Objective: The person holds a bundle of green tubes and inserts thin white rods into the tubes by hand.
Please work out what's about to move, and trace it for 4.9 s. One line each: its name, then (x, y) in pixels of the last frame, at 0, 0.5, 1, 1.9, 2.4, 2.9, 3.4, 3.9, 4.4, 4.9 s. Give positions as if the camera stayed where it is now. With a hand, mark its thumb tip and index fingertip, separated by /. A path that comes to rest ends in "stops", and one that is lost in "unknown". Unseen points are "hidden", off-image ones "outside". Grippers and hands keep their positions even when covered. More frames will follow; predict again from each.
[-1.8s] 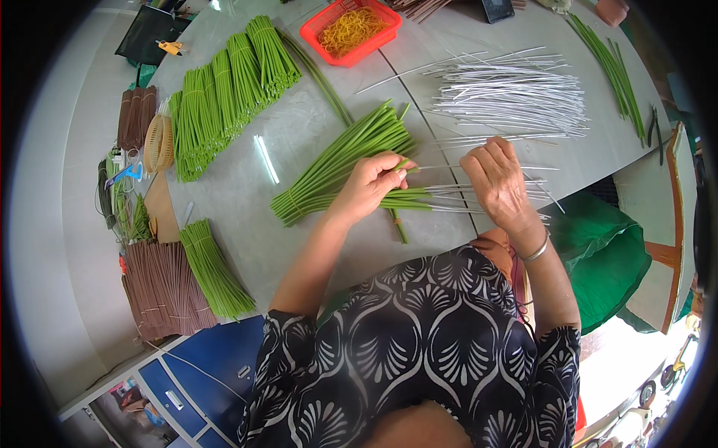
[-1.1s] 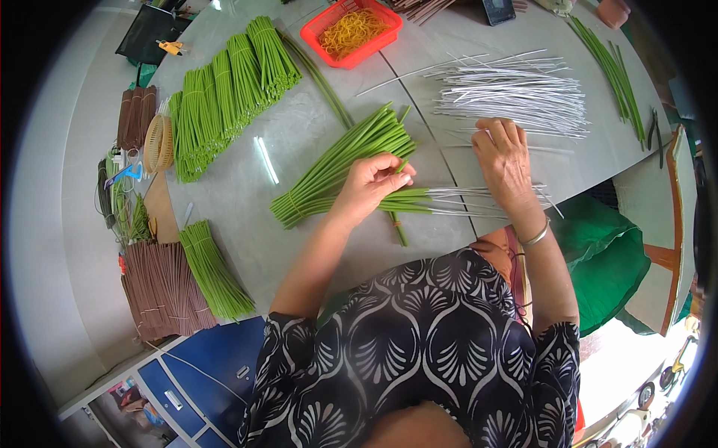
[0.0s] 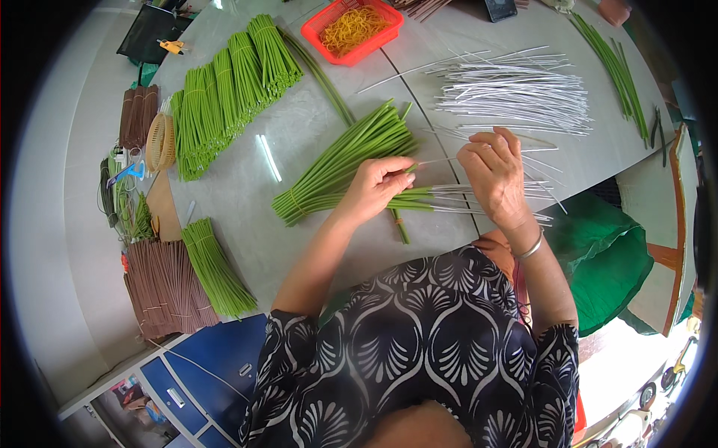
fanned bundle of green tubes: (338, 172) (342, 173) (337, 179) (316, 186) (311, 186) (295, 185) (302, 178) (325, 180) (349, 178) (342, 175)
thin white rod: (488, 155) (499, 169) (478, 190) hidden hidden hidden hidden hidden hidden hidden
thin white rod: hidden hidden hidden hidden hidden hidden (450, 158) (479, 174) (489, 189) hidden
left hand: (413, 177)/(417, 168) (420, 184)/(422, 176) (412, 186)/(407, 179) (379, 189)/(380, 180) (391, 180)/(379, 166) (366, 167)/(368, 154) (368, 159)/(375, 151) (396, 177)/(399, 171) (424, 190)/(419, 181) (416, 173)/(425, 166)
right hand: (468, 168)/(463, 155) (473, 181)/(473, 175) (453, 211)/(449, 200) (488, 156)/(485, 151) (482, 134)/(479, 131) (436, 122)/(430, 113) (435, 169)/(426, 155) (467, 180)/(456, 168) (462, 202)/(450, 189) (479, 163)/(477, 154)

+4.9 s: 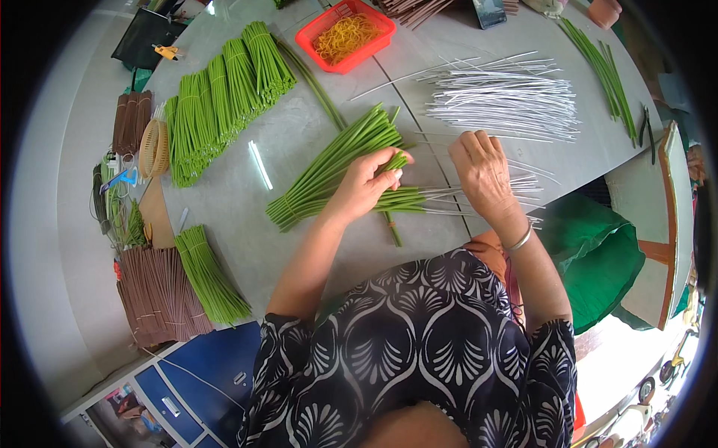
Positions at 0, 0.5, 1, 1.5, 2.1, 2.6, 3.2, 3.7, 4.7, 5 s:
fanned bundle of green tubes: (331, 176) (358, 168) (363, 169) (334, 170) (334, 175) (315, 190) (315, 182) (322, 179) (308, 184) (309, 187)
thin white rod: (489, 159) (502, 165) hidden hidden hidden hidden hidden hidden hidden hidden
thin white rod: hidden (511, 152) (511, 152) (479, 157) (476, 172) (453, 181) hidden hidden hidden hidden
thin white rod: hidden hidden hidden hidden (483, 134) (463, 157) (455, 171) (460, 178) hidden hidden
left hand: (400, 173)/(409, 166) (423, 174)/(426, 167) (425, 179)/(427, 170) (400, 162)/(408, 158) (405, 178)/(404, 173) (382, 186)/(387, 177) (381, 177)/(390, 165) (396, 185)/(402, 178) (372, 175)/(372, 171) (373, 178)/(377, 171)
right hand: (461, 162)/(458, 153) (469, 174)/(469, 163) (470, 169)/(469, 163) (459, 156)/(461, 152) (453, 180)/(451, 172) (441, 156)/(441, 152) (436, 172)/(434, 168) (429, 188)/(423, 180) (458, 157)/(453, 147) (457, 164)/(455, 153)

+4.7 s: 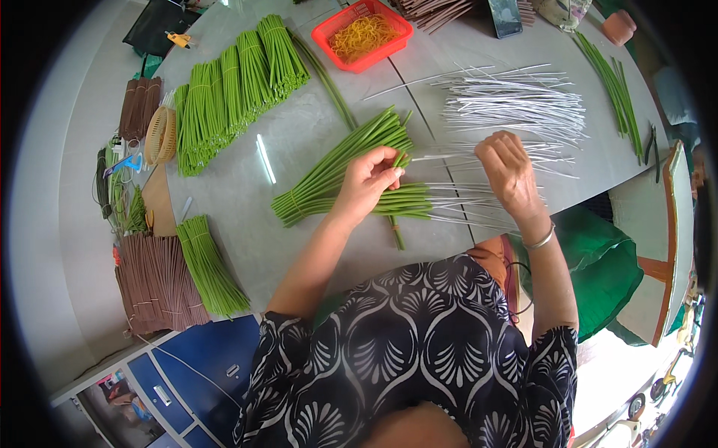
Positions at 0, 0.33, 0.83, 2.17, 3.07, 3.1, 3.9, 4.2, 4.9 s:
fanned bundle of green tubes: (337, 175) (337, 178) (341, 175) (357, 168) (360, 178) (360, 178) (352, 172) (338, 174) (351, 170)
small bunch of white rods: (499, 152) (499, 156) (499, 155) (514, 153) stops
thin white rod: hidden hidden hidden (502, 166) (504, 180) (504, 178) (487, 185) hidden hidden
thin white rod: hidden hidden hidden hidden hidden hidden hidden (491, 148) (496, 166)
left hand: (402, 171)/(402, 167) (402, 174)/(406, 167) (405, 171)/(407, 164) (423, 174)/(423, 169) (427, 179)/(434, 169) (427, 178)/(435, 168) (424, 185)/(432, 177) (409, 174)/(412, 170) (425, 173)/(431, 165)
right hand: (486, 161)/(483, 151) (484, 167)/(484, 157) (483, 169)/(483, 161) (500, 173)/(499, 166) (494, 190)/(493, 182) (495, 187)/(494, 179) (468, 198)/(468, 188) (483, 160)/(479, 151) (484, 175)/(480, 163)

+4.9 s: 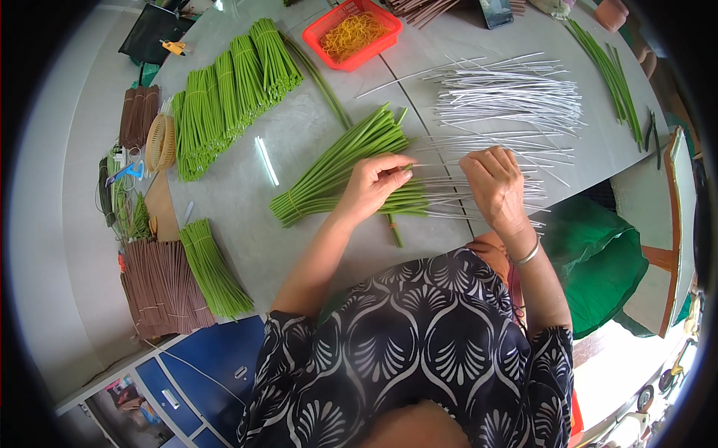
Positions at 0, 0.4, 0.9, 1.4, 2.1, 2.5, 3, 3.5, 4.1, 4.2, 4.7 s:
fanned bundle of green tubes: (335, 174) (342, 174) (343, 180) (336, 177) (322, 185) (309, 184) (318, 175) (318, 179) (319, 184) (320, 184) (323, 179)
small bunch of white rods: (499, 143) (499, 143) (499, 143) (498, 150) (492, 154) (481, 148) (475, 153) (474, 166) (478, 188) stops
thin white rod: (482, 164) (490, 168) (482, 187) hidden hidden hidden hidden hidden hidden hidden hidden
left hand: (411, 173)/(416, 165) (418, 177)/(423, 170) (427, 195)/(432, 186) (383, 173)/(381, 156) (377, 181)/(377, 172) (375, 169)/(379, 162) (380, 157)/(386, 150) (382, 163)/(388, 155) (382, 182)/(392, 176) stops
right hand: (471, 174)/(466, 161) (478, 178)/(474, 166) (465, 197)/(462, 189) (493, 149)/(489, 140) (481, 151)/(477, 146) (473, 153)/(462, 139) (470, 160)/(458, 146) (468, 173)/(456, 157) (473, 202)/(459, 181) stops

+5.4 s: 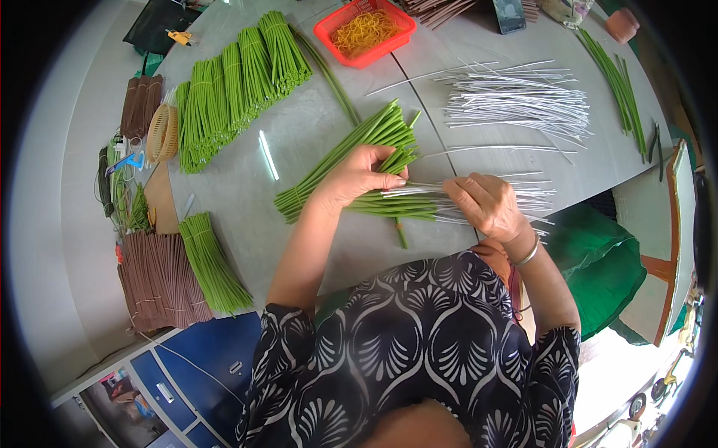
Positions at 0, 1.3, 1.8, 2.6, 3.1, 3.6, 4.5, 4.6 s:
fanned bundle of green tubes: (340, 171) (316, 186) (322, 181) (316, 180) (314, 178) (321, 180) stops
small bunch of white rods: (466, 190) (461, 187) (467, 189) (471, 176) (471, 177) (483, 182) (488, 192) (484, 194)
left hand: (402, 186)/(404, 175) (376, 186)/(379, 175) (386, 187)/(391, 178) (373, 176)/(383, 160) (375, 174)/(385, 159) (379, 177)/(390, 162) (386, 183)/(397, 172) (392, 188)/(402, 180)
right hand: (460, 201)/(449, 183) (453, 198)/(447, 178) (458, 203)/(448, 184) (464, 183)/(457, 162) (463, 184)/(455, 164) (476, 187)/(468, 169) (483, 198)/(471, 181) (477, 202)/(463, 186)

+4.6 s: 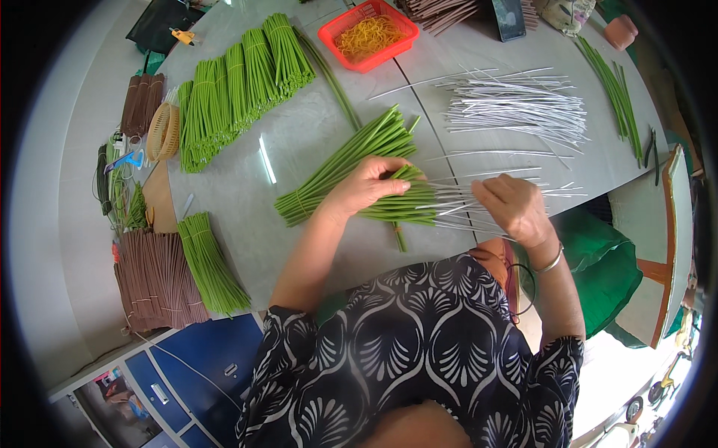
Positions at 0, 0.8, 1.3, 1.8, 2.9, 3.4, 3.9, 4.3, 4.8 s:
small bunch of white rods: (497, 194) (475, 183) (469, 186) (473, 180) (482, 198) (461, 196) (487, 175) (496, 177) (505, 180)
left hand: (409, 185)/(419, 178) (409, 179)/(418, 168) (409, 181)/(414, 174) (401, 171)/(406, 163) (411, 193)/(416, 185) (410, 187)/(412, 178) (397, 173)/(408, 158) (407, 170)/(418, 155) (427, 186)/(437, 181)
right hand: (489, 201)/(478, 185) (468, 182)/(459, 160) (456, 194)/(446, 173) (459, 177)/(453, 157) (466, 197)/(456, 178) (440, 192)/(437, 175) (464, 165)/(467, 149) (477, 168)/(480, 154) (490, 182)/(490, 170)

